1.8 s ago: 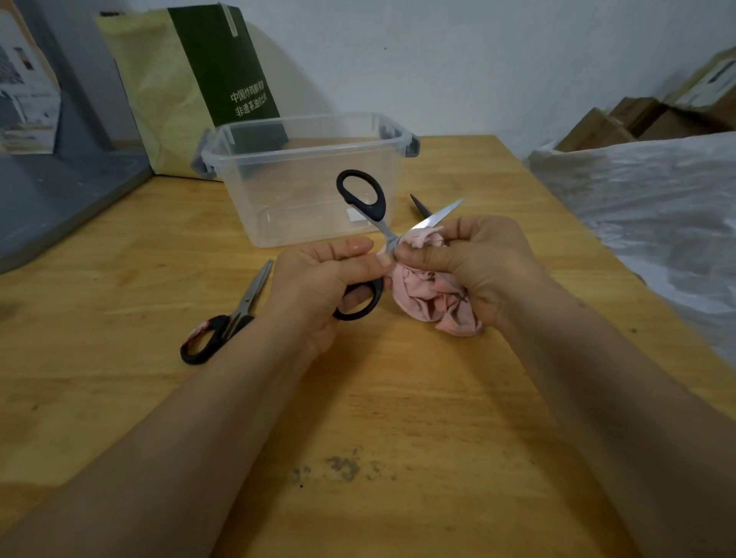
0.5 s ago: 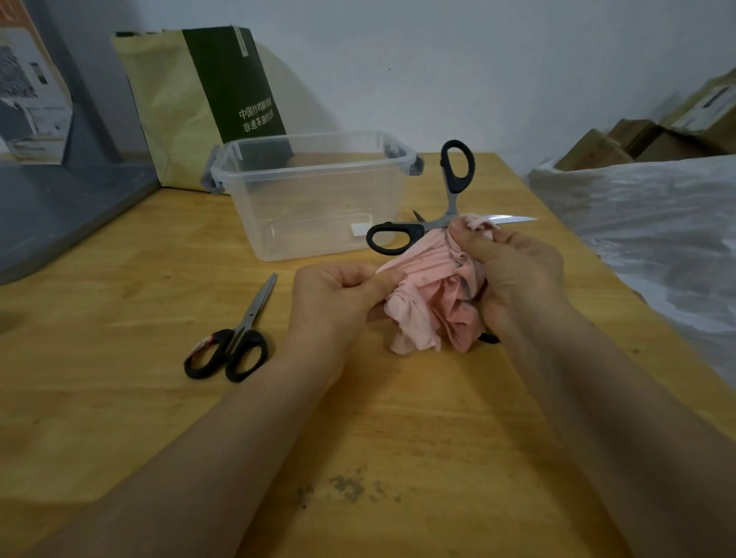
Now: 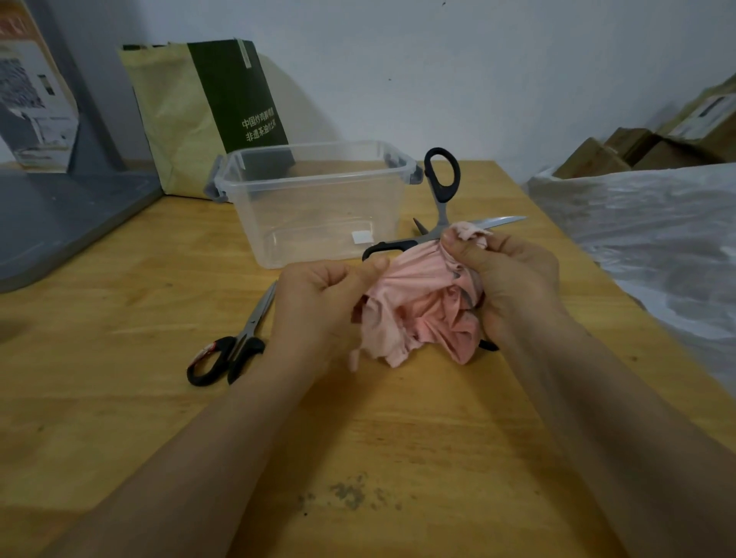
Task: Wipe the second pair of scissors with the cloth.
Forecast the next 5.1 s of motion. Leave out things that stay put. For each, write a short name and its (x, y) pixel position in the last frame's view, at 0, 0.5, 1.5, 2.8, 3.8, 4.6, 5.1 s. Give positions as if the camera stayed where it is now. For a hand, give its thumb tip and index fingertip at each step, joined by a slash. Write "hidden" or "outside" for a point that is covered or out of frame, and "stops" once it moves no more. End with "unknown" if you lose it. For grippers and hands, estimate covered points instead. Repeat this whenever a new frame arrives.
black-handled scissors with silver blades: (442, 232) (441, 232) (391, 267) (392, 268) (377, 260) (371, 258) (364, 256)
pink cloth: (423, 299) (429, 298) (402, 331) (414, 333) (416, 340) (418, 342) (418, 346)
left hand: (381, 256)/(371, 300) (356, 236)/(351, 288) (395, 280)/(408, 259) (387, 279)/(397, 266) (376, 272)/(382, 273) (367, 269)/(371, 265) (363, 266)/(368, 266)
right hand: (436, 238)/(450, 237) (435, 239)/(450, 235) (391, 275)/(384, 277) (389, 282)/(395, 283) (391, 280)/(397, 289) (386, 289)/(394, 294) (387, 295)/(397, 295)

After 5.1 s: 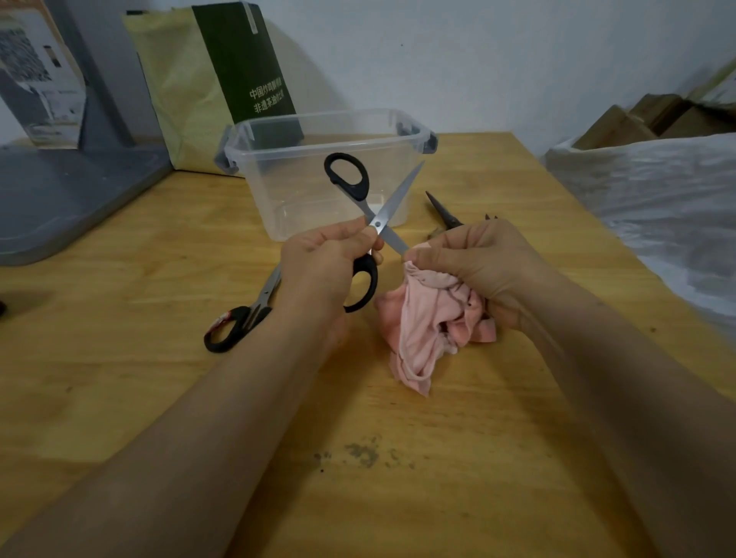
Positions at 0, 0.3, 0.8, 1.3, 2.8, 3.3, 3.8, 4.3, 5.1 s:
black-handled scissors with silver blades: (377, 224) (362, 211) (386, 227) (404, 232) (395, 228) (394, 226) (397, 230) (370, 216) (368, 213)
pink cloth: (431, 315) (454, 294) (445, 281) (437, 291) (434, 290) (431, 290) (429, 293) (429, 298) (465, 275)
left hand: (376, 235)/(381, 235) (347, 214)/(357, 216) (385, 249)/(397, 229) (409, 249)/(424, 229) (397, 239)/(401, 222) (394, 240)/(392, 221) (394, 240)/(393, 224) (371, 228)/(366, 216) (364, 228)/(362, 214)
right hand: (401, 264)/(410, 264) (442, 233)/(446, 234) (423, 218)/(421, 181) (413, 222)/(414, 211) (415, 251)/(414, 249) (410, 243)/(406, 245) (408, 238)/(403, 242) (403, 253)/(401, 255) (461, 217)/(459, 216)

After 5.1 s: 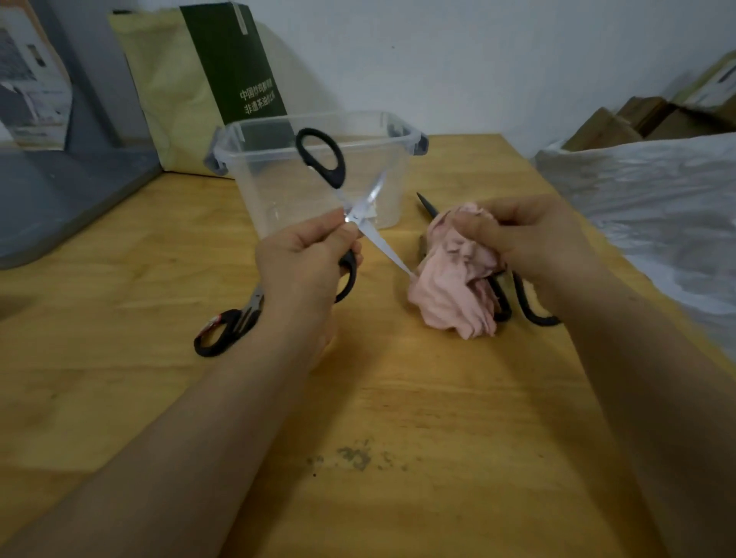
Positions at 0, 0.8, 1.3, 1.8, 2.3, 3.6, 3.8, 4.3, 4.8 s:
black-handled scissors with silver blades: (359, 215) (403, 238) (418, 241) (408, 239) (410, 243) (411, 246) (422, 253) (389, 247) (397, 239)
pink cloth: (455, 276) (419, 280) (443, 250) (420, 280) (433, 264) (433, 270) (452, 253) (441, 238) (406, 259)
left hand: (355, 230)/(353, 216) (404, 246)/(407, 228) (412, 253)/(417, 232) (405, 253)/(413, 234) (407, 254)/(413, 236) (406, 256)/(412, 240) (414, 257)/(413, 245) (391, 256)/(399, 253) (404, 286)/(423, 249)
right hand: (452, 218)/(449, 218) (405, 244)/(390, 229) (430, 209)/(418, 212) (402, 235)/(396, 231) (417, 216)/(416, 220) (409, 221)/(412, 228) (439, 200)/(442, 216) (453, 168)/(441, 208) (393, 243)/(390, 232)

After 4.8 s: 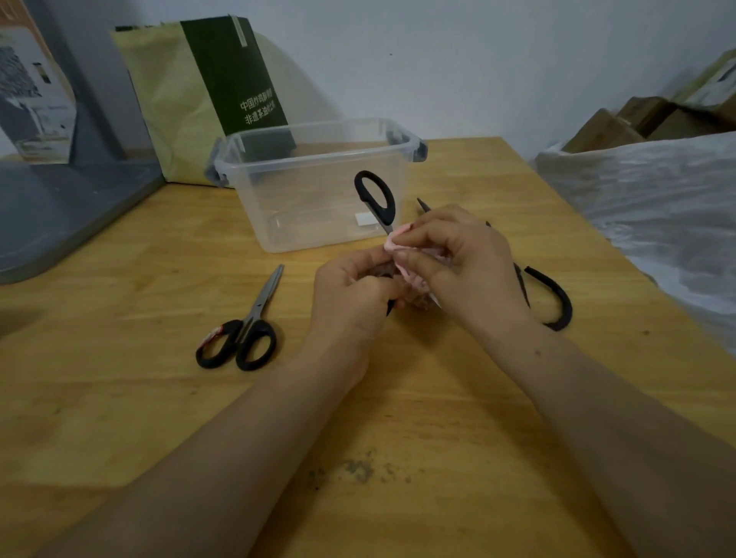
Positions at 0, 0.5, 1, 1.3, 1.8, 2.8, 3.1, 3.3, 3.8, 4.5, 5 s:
black-handled scissors with silver blades: (397, 247) (399, 250) (407, 262) (396, 252) (403, 250) (395, 248) (408, 252) (398, 252) (412, 253) (393, 235) (396, 237)
pink cloth: (407, 267) (413, 269) (420, 272) (413, 280) (419, 278) (416, 282) (425, 275) (415, 274) (429, 275) (428, 263) (429, 268)
left hand: (405, 293)/(423, 257) (405, 288)/(417, 253) (411, 294)/(428, 261) (402, 285)/(416, 250) (408, 286)/(426, 253) (401, 281)/(415, 256) (411, 286)/(427, 261) (407, 283)/(426, 257) (413, 284)/(423, 258) (400, 272)/(412, 243) (403, 275)/(415, 244)
right hand: (393, 251)/(390, 240) (393, 239)/(392, 243) (409, 236)/(410, 237) (388, 252)/(391, 250) (399, 239)/(400, 240) (390, 249)/(393, 244) (404, 231)/(412, 235) (389, 236)/(401, 242) (410, 226)/(418, 231) (406, 235)/(411, 206) (423, 220)/(433, 213)

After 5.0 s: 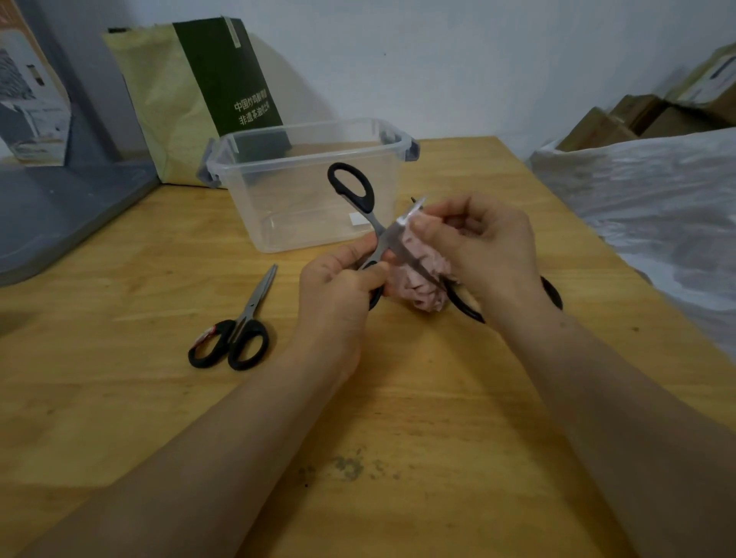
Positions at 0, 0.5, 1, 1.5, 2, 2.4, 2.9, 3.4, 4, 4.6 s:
black-handled scissors with silver blades: (385, 236) (383, 235) (381, 241) (357, 215) (374, 229) (362, 223) (371, 197) (341, 215) (369, 246) (372, 246)
pink cloth: (419, 267) (411, 280) (420, 283) (437, 262) (429, 290) (410, 299) (405, 289) (386, 307) (418, 226) (385, 248)
left hand: (393, 273)/(404, 243) (388, 269)/(393, 235) (380, 273)/(380, 243) (350, 232)/(351, 191) (357, 253)/(373, 221) (347, 233)/(353, 236) (352, 232)/(364, 216) (359, 235)/(341, 224) (365, 253)/(370, 240) (389, 272)/(393, 251)
right hand: (412, 219)/(422, 212) (383, 255)/(392, 243) (405, 276)/(408, 247) (437, 225)/(446, 218) (444, 190)/(416, 225) (407, 251)/(403, 255) (408, 239)/(406, 242) (378, 261)/(380, 256) (412, 217)/(411, 168) (380, 250)/(373, 237)

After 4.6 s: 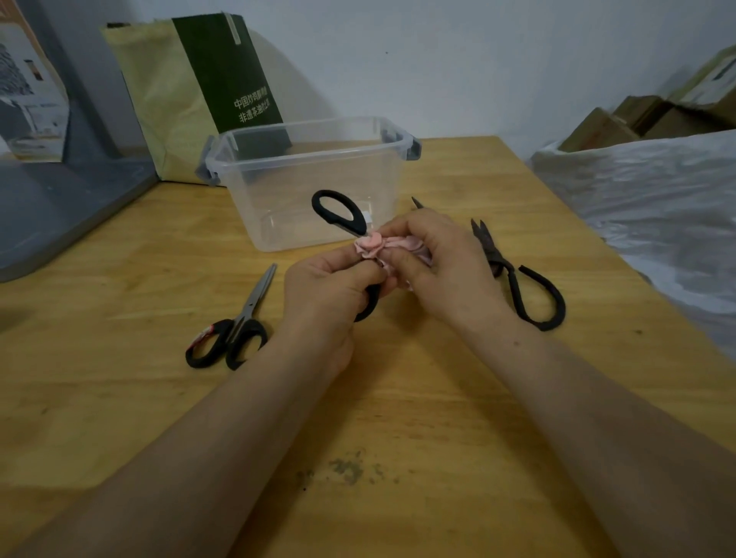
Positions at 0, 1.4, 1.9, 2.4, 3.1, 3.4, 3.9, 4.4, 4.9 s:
black-handled scissors with silver blades: (373, 245) (384, 260) (377, 255) (374, 251) (380, 247) (380, 252) (380, 243) (375, 243) (375, 238)
pink cloth: (386, 247) (427, 256) (395, 266) (412, 278) (415, 276) (419, 280) (414, 285) (411, 294) (409, 291)
left hand: (390, 272)/(394, 251) (385, 280)/(382, 264) (383, 271)/(383, 257) (376, 267)/(373, 245) (384, 268)/(383, 245) (378, 267)/(377, 249) (379, 263)/(378, 235) (369, 260)/(367, 239) (370, 256)/(370, 235)
right hand: (381, 249)/(374, 236) (423, 246)/(409, 239) (393, 266)/(384, 255) (384, 262)/(388, 257) (378, 253)/(391, 254) (395, 255)/(402, 241) (393, 242)/(396, 255) (387, 264)/(387, 259) (387, 259)/(388, 255)

